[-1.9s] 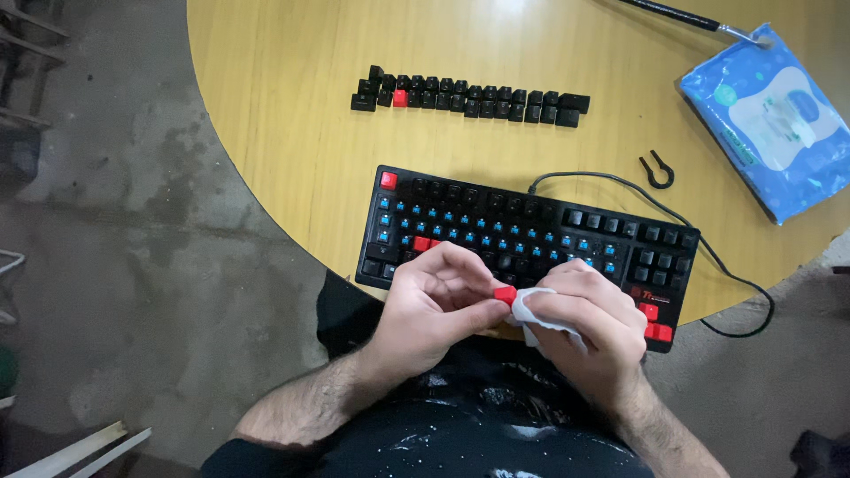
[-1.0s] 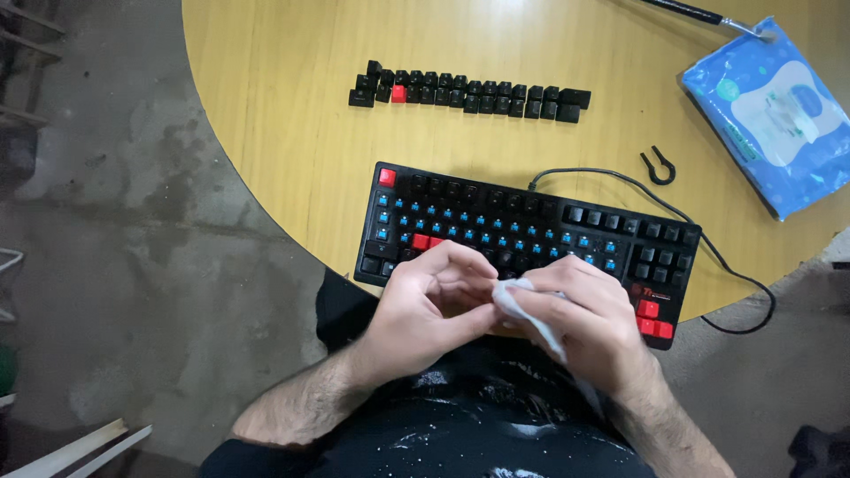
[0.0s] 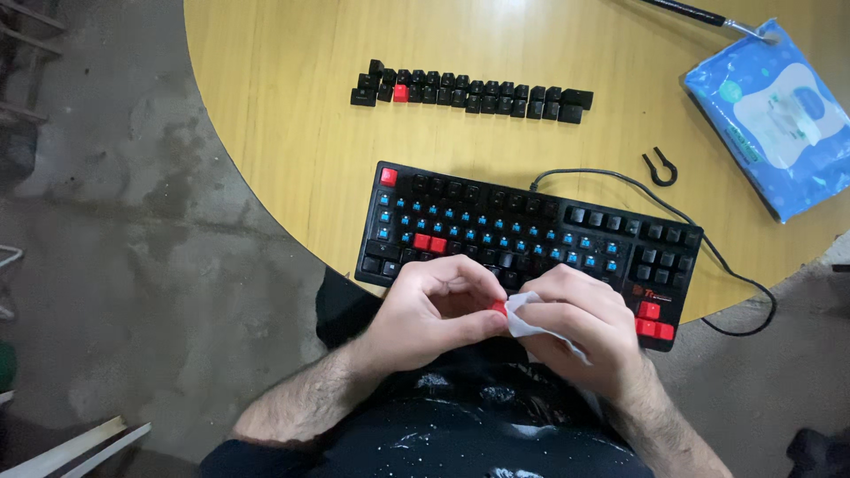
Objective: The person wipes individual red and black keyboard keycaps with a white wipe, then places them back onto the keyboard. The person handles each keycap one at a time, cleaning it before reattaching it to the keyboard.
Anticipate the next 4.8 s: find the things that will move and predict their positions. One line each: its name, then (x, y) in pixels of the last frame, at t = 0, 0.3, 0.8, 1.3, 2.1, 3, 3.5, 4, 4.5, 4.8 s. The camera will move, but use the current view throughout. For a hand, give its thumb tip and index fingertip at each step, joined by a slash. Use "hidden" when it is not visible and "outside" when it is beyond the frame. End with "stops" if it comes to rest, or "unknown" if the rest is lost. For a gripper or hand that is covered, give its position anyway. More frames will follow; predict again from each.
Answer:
red keycap: (498, 308) (444, 276) (398, 233) (406, 235) hidden (405, 235) stops
red keycap: (401, 93) (401, 93) (401, 93) (401, 93) (401, 93) (403, 122) (402, 113) (452, 194) (516, 298) (509, 286)
white wipe: (529, 316) (523, 321) (511, 324) (511, 323) (509, 323) (512, 326) (522, 322) (540, 296) (545, 306) (573, 305)
left hand: (508, 324)/(507, 296) (453, 289)/(440, 268) (394, 237)/(403, 225) (397, 241)/(398, 243) (416, 243)/(402, 238) (396, 122)/(403, 95) (403, 121)/(400, 117) (521, 301)/(522, 279) (527, 317)/(514, 283) (519, 300)/(523, 282)
right hand: (510, 315)/(513, 321) (504, 328)/(511, 323) (493, 334)/(501, 328) (494, 335)/(502, 327) (492, 335)/(500, 327) (495, 336)/(505, 326) (502, 332)/(513, 326) (524, 307)/(528, 290) (526, 321)/(529, 303) (549, 305)/(558, 299)

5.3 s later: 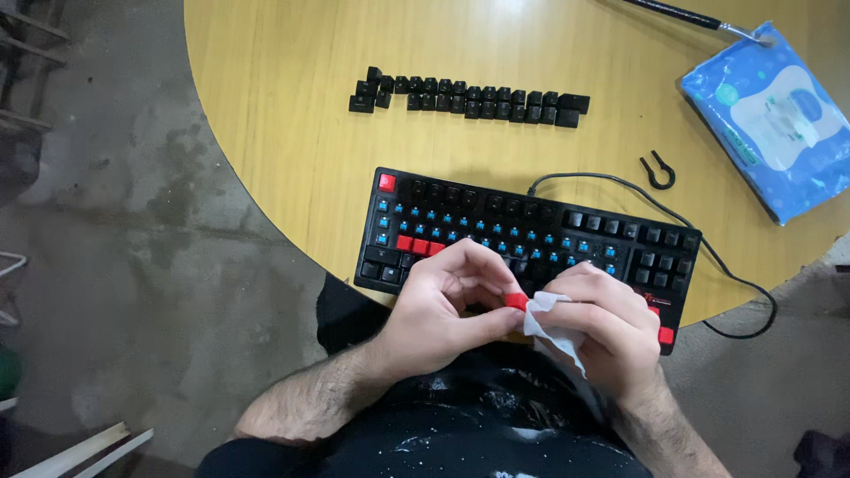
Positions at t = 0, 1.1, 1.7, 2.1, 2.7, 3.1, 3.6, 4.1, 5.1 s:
red keycap: (517, 301) (516, 295) (515, 297) (512, 294) (510, 304) (525, 311) (506, 316) (487, 322) (416, 226)
white wipe: (550, 323) (556, 315) (545, 305) (562, 308) (536, 312) (558, 318) (541, 329) (541, 341) (529, 340)
left hand: (526, 321)/(510, 285) (518, 304)/(512, 295) (522, 314)/(510, 285) (516, 303)/(518, 291) (523, 322)/(521, 278) (526, 327)/(533, 296) (521, 345)/(526, 314) (486, 324)/(497, 315) (410, 227)/(411, 233)
right hand: (523, 328)/(535, 309) (533, 313)/(551, 307) (530, 307)/(537, 297) (547, 303)/(552, 300) (524, 316)/(521, 312) (533, 315)/(546, 305) (524, 335)/(522, 317) (498, 337)/(530, 336) (490, 317)/(500, 316)

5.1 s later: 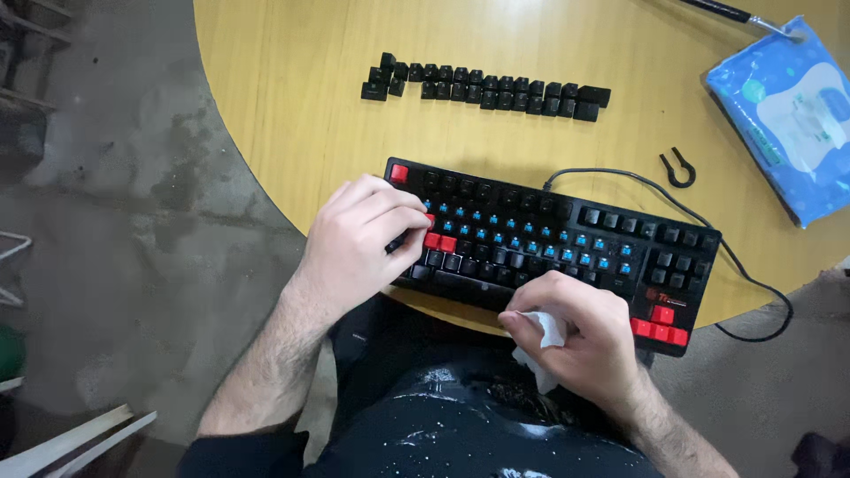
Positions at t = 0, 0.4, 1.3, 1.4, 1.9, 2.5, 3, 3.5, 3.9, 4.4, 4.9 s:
black keycap: (396, 88) (396, 88) (396, 88) (396, 88) (396, 88) (396, 88) (396, 88) (403, 93) (401, 120) (384, 141) (514, 325)
white wipe: (542, 340) (540, 341) (542, 342) (542, 342) (541, 341) (541, 341) (539, 342) (541, 343) (541, 342) (550, 345) (566, 309)
left hand: (422, 222)/(423, 227) (427, 220)/(426, 222) (424, 219)/(426, 225) (422, 218)/(421, 224) (424, 218)/(424, 225) (414, 215)/(427, 211) (432, 214)/(420, 218) (432, 141)/(404, 88) (396, 132)/(406, 107) (396, 148)/(393, 139) (522, 339)/(516, 319)
right hand: (502, 316)/(512, 315) (497, 324)/(509, 319) (497, 328)/(508, 322) (495, 329)/(508, 321) (496, 328)/(509, 321) (495, 330)/(508, 322) (494, 328)/(507, 321) (495, 329)/(511, 324) (495, 330)/(509, 323) (509, 327)/(519, 323) (549, 297)/(600, 284)

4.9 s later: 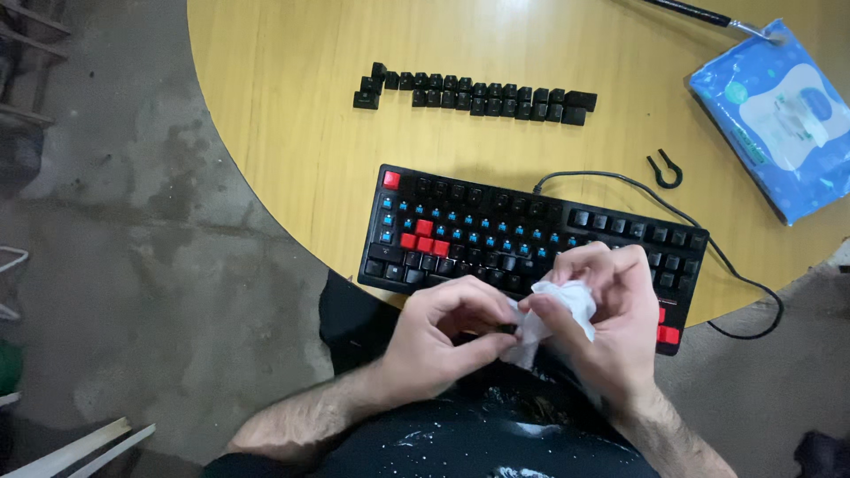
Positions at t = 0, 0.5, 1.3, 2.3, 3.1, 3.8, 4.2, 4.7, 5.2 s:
black keycap: (506, 328) (505, 324) (503, 318) (496, 296) stops
white wipe: (558, 311) (520, 324) (525, 337) (525, 326) (528, 326) (527, 320) (525, 320) (526, 332) (531, 332)
left hand: (516, 342)/(508, 322) (509, 330)/(496, 312) (504, 331)/(491, 314) (502, 310)/(497, 288) (504, 309)/(498, 284) (515, 320)/(506, 290) (512, 317)/(500, 293) (517, 333)/(509, 302) (513, 324)/(509, 300)
right hand: (541, 300)/(590, 285) (507, 331)/(501, 314) (511, 332)/(520, 318) (508, 323)/(511, 306) (512, 321)/(519, 302) (517, 315)/(515, 292) (507, 314)/(512, 296) (513, 325)/(512, 304) (518, 321)/(502, 301)

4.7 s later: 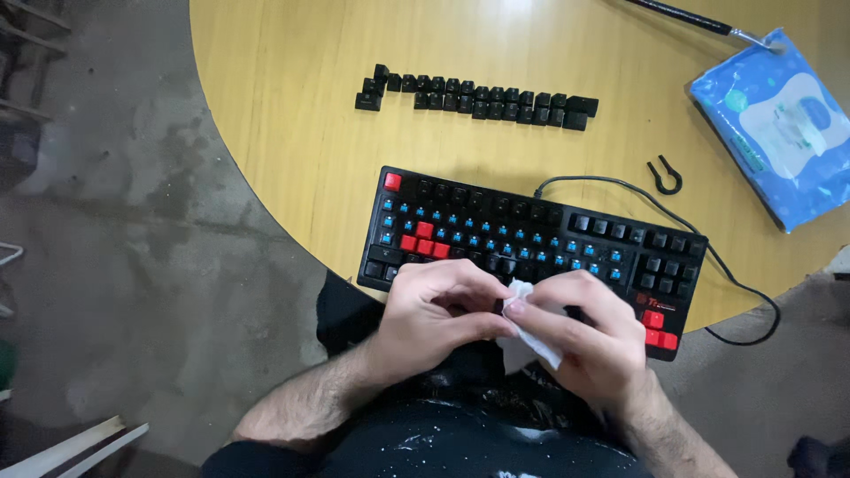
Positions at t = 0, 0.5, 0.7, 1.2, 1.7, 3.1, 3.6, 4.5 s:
black keycap: (499, 305) (500, 299) (501, 297) hidden hidden (516, 284) (513, 279) (509, 282)
white wipe: (526, 332) (531, 332) (546, 324) (537, 338) (502, 318) (552, 291) (550, 288) (546, 299)
left hand: (517, 332)/(509, 301) (514, 324)/(509, 299) (511, 320)/(504, 286) (509, 319)/(508, 299) (514, 325)/(504, 294) (521, 297)/(536, 267) (517, 293)/(517, 270) (512, 289)/(513, 276)
right hand: (513, 325)/(513, 304) (518, 320)/(502, 301) (534, 315)/(523, 293) (521, 326)/(496, 305) (491, 338)/(503, 316) (542, 287)/(548, 278) (534, 280)/(538, 267) (537, 303)/(526, 290)

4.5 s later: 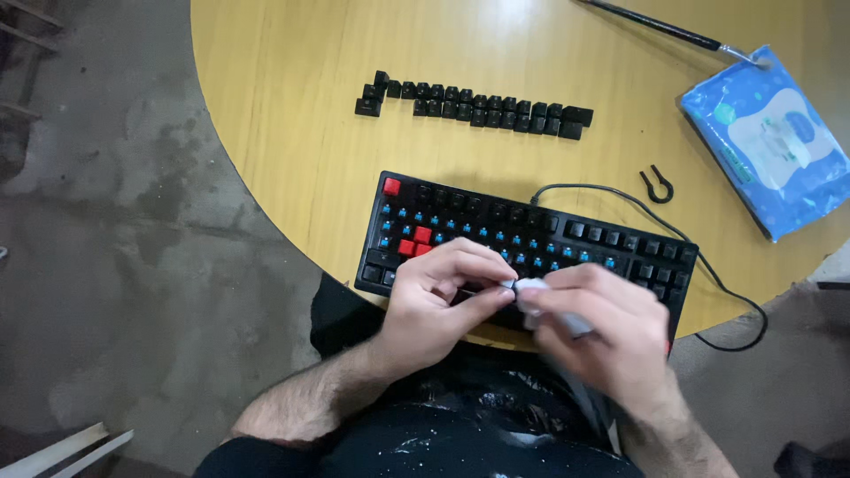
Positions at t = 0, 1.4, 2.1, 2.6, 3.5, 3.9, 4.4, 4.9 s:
black keycap: (507, 285) (506, 281) (499, 281) (494, 282) (427, 243) (402, 229) stops
white wipe: (543, 303) (531, 287) (523, 278) (539, 259) (530, 313) (511, 318) (496, 329) (496, 332)
left hand: (510, 293)/(512, 280) (508, 294)/(511, 269) (504, 289)/(507, 274) (499, 288)/(498, 271) (472, 311)/(473, 295) (401, 238)/(396, 234) (404, 233)/(403, 234) (398, 235)/(403, 223)
right hand: (534, 306)/(523, 294) (525, 288)/(513, 288) (542, 292)/(507, 290) (550, 262)/(527, 251) (478, 313)/(484, 308) (466, 314)/(471, 305) (455, 325)/(459, 319) (451, 328)/(458, 322)

